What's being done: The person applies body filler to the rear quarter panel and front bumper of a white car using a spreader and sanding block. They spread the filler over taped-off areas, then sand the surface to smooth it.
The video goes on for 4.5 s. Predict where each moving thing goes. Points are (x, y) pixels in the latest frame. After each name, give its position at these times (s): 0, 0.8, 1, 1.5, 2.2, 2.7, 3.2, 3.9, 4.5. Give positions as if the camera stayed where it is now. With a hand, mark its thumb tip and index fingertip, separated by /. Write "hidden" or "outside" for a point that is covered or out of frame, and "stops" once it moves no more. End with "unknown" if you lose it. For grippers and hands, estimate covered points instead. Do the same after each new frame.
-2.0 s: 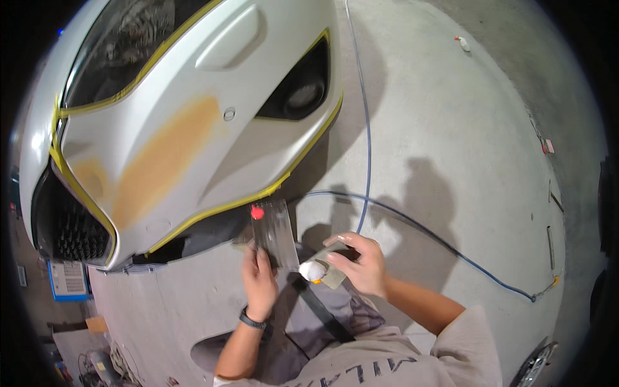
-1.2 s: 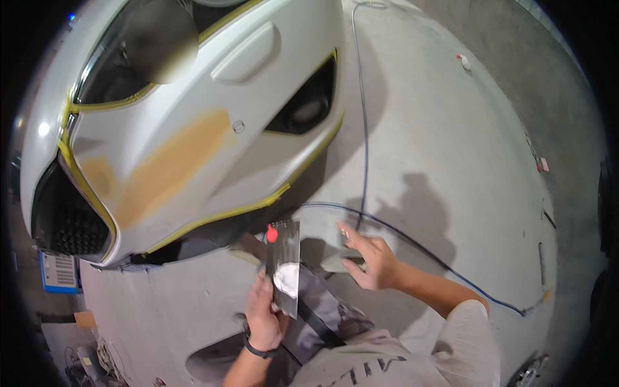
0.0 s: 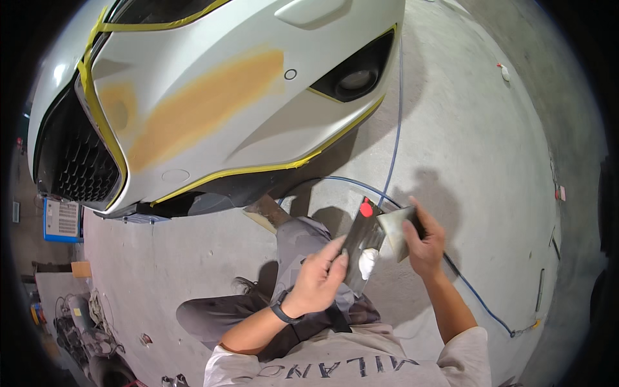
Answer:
small metal mixing plate with red dot: (363, 244) (336, 235) (335, 230) (345, 228) (347, 222) (351, 222) (346, 219) (350, 219) (335, 219)
small olive-gray spreader: (399, 232) (357, 253) (383, 239) (380, 258) (378, 244) (386, 226) (378, 231) (378, 232) (361, 248)
left hand: (345, 255)/(350, 233) (316, 241)/(327, 229) (314, 239)/(319, 224) (333, 235)/(334, 218) (335, 230)/(336, 212) (326, 229)/(326, 211) (324, 229)/(323, 211) (327, 227)/(326, 210) (321, 230)/(321, 213)
right hand: (404, 226)/(409, 202) (364, 272)/(349, 270) (393, 245)/(386, 238) (387, 252)/(396, 252) (384, 254)/(390, 254) (387, 246)/(376, 232) (379, 250)/(370, 241) (382, 244)/(376, 237) (375, 249)/(365, 237)

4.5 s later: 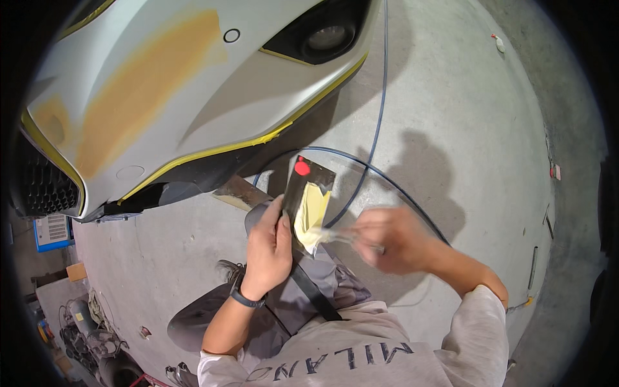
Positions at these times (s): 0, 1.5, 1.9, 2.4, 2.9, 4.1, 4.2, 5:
small metal mixing plate with red dot: (308, 203) (330, 211) (320, 212) (324, 212) (313, 210) (302, 194) (306, 196) (260, 235)
small olive-gray spreader: (339, 236) (364, 216) (360, 225) (372, 218) (353, 231) (361, 245) (365, 238) (304, 256)
left hand: (291, 217)/(291, 196) (301, 222)/(302, 198) (296, 224)/(296, 206) (298, 223)/(300, 201) (289, 217)/(296, 202) (286, 209)/(279, 191) (292, 212)/(286, 193) (253, 254)/(243, 230)
right hand: (355, 236)/(342, 223) (364, 243)/(350, 227) (365, 238)/(354, 219) (364, 245)/(350, 230) (368, 244)/(351, 232) (369, 240)/(361, 220) (371, 243)/(363, 227) (318, 257)/(308, 252)

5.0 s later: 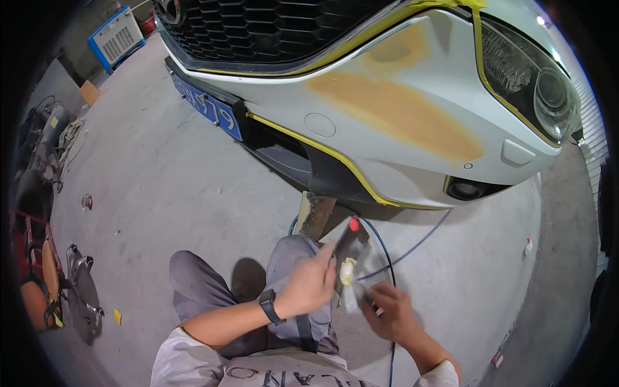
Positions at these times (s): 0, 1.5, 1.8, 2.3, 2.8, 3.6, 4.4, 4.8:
small metal mixing plate with red dot: (350, 259) (392, 266) (399, 284) (404, 291) (406, 290) (408, 299) (410, 290) (403, 293)
small olive-gray spreader: (364, 294) (369, 287) (371, 294) (366, 292) (362, 296) (380, 309) stops
left hand: (334, 266)/(337, 245) (358, 251)/(365, 246) (361, 260)/(366, 254) (366, 264)/(371, 257) (367, 264)/(372, 257) (364, 270)/(367, 266) (378, 264)/(381, 258) (367, 266)/(370, 264)
right hand: (372, 301)/(371, 294) (361, 296)/(366, 283) (366, 301)/(373, 292) (363, 308)/(369, 298) (363, 306)/(369, 296) (373, 317)/(380, 309) (369, 313)/(382, 305) (370, 316)/(378, 307)

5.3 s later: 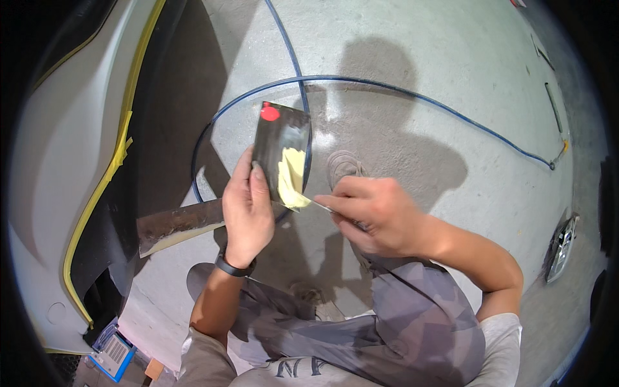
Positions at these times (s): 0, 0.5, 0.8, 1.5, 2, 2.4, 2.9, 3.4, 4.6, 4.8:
small metal mixing plate with red dot: (281, 153) (285, 147) (297, 153) (282, 148) (307, 164) (269, 90) stops
small olive-gray spreader: (331, 209) (324, 200) (353, 160) (334, 180) (365, 151) (376, 144) (387, 110) (303, 229) (356, 56) (394, 62)
long wide steel filler blade: (181, 226) (181, 226) (181, 226) (181, 226) (181, 226) (181, 226) (221, 219) (284, 142) (293, 177) (226, 173)
left hand: (262, 173)/(259, 149) (265, 167)/(260, 144) (266, 170)/(262, 147) (259, 160)/(261, 140) (267, 174)/(285, 152) (259, 101)/(272, 107) (210, 217)/(203, 214) (246, 155)/(252, 147) (288, 192)/(321, 179) (211, 179)/(223, 185)
right hand: (344, 202)/(328, 185) (351, 195)/(333, 174) (347, 187)/(330, 166) (364, 192)/(338, 181) (376, 177)/(360, 171) (400, 154)/(380, 142) (390, 131)/(378, 117) (326, 220)/(329, 209) (364, 82)/(360, 89) (384, 74)/(384, 70)

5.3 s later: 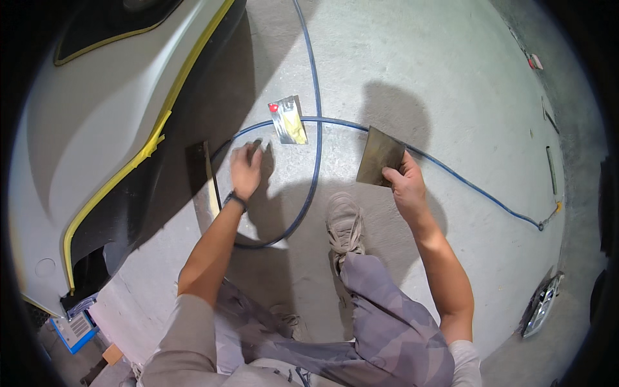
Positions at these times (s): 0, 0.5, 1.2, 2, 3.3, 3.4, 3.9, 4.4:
small metal mixing plate with red dot: (287, 120) (290, 145) (318, 179) (319, 191) (298, 121) stops
small olive-gray spreader: (381, 158) (375, 175) (344, 199) (368, 191) (364, 188) (343, 184) (27, 264) hidden
long wide steel filler blade: (204, 189) (204, 189) (204, 189) (204, 189) (207, 194) (206, 198) (185, 221) (173, 235)
left hand: (254, 152)/(249, 147) (269, 144)/(268, 144) (299, 170)/(307, 160) (290, 181)/(308, 170) (221, 199)/(198, 203) (223, 198)/(203, 202) (229, 218)/(229, 216) (227, 233)/(227, 229)
right hand: (384, 168)/(380, 148) (378, 167)/(381, 146) (344, 192)/(347, 170) (369, 220)/(354, 211) (375, 189)/(366, 157) (360, 190)/(355, 150) (49, 277)/(43, 288) (34, 265)/(32, 271)

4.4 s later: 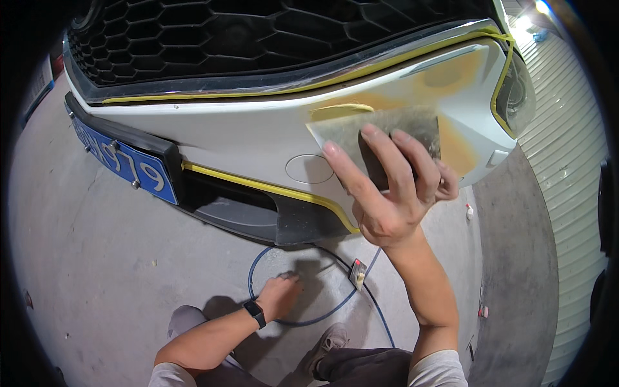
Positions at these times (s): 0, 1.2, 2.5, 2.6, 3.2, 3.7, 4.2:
small olive-gray spreader: (372, 145) (399, 130) (450, 253) (441, 292) (429, 216) (418, 201) (421, 202)
long wide steel filler blade: (311, 272) (320, 282) (340, 295) (361, 289) (374, 163) (371, 154) (369, 148)
left hand: (293, 293)/(296, 291) (303, 296)/(299, 295) (315, 305)/(316, 302) (325, 306)/(329, 301) (298, 216)/(330, 173) (293, 193)/(325, 155) (294, 194)/(312, 159)
right hand: (357, 172)/(331, 147) (388, 165)/(368, 141) (457, 249)/(457, 220) (457, 282)/(451, 254) (450, 180)/(433, 142) (437, 170)/(423, 130) (458, 170)/(432, 123)

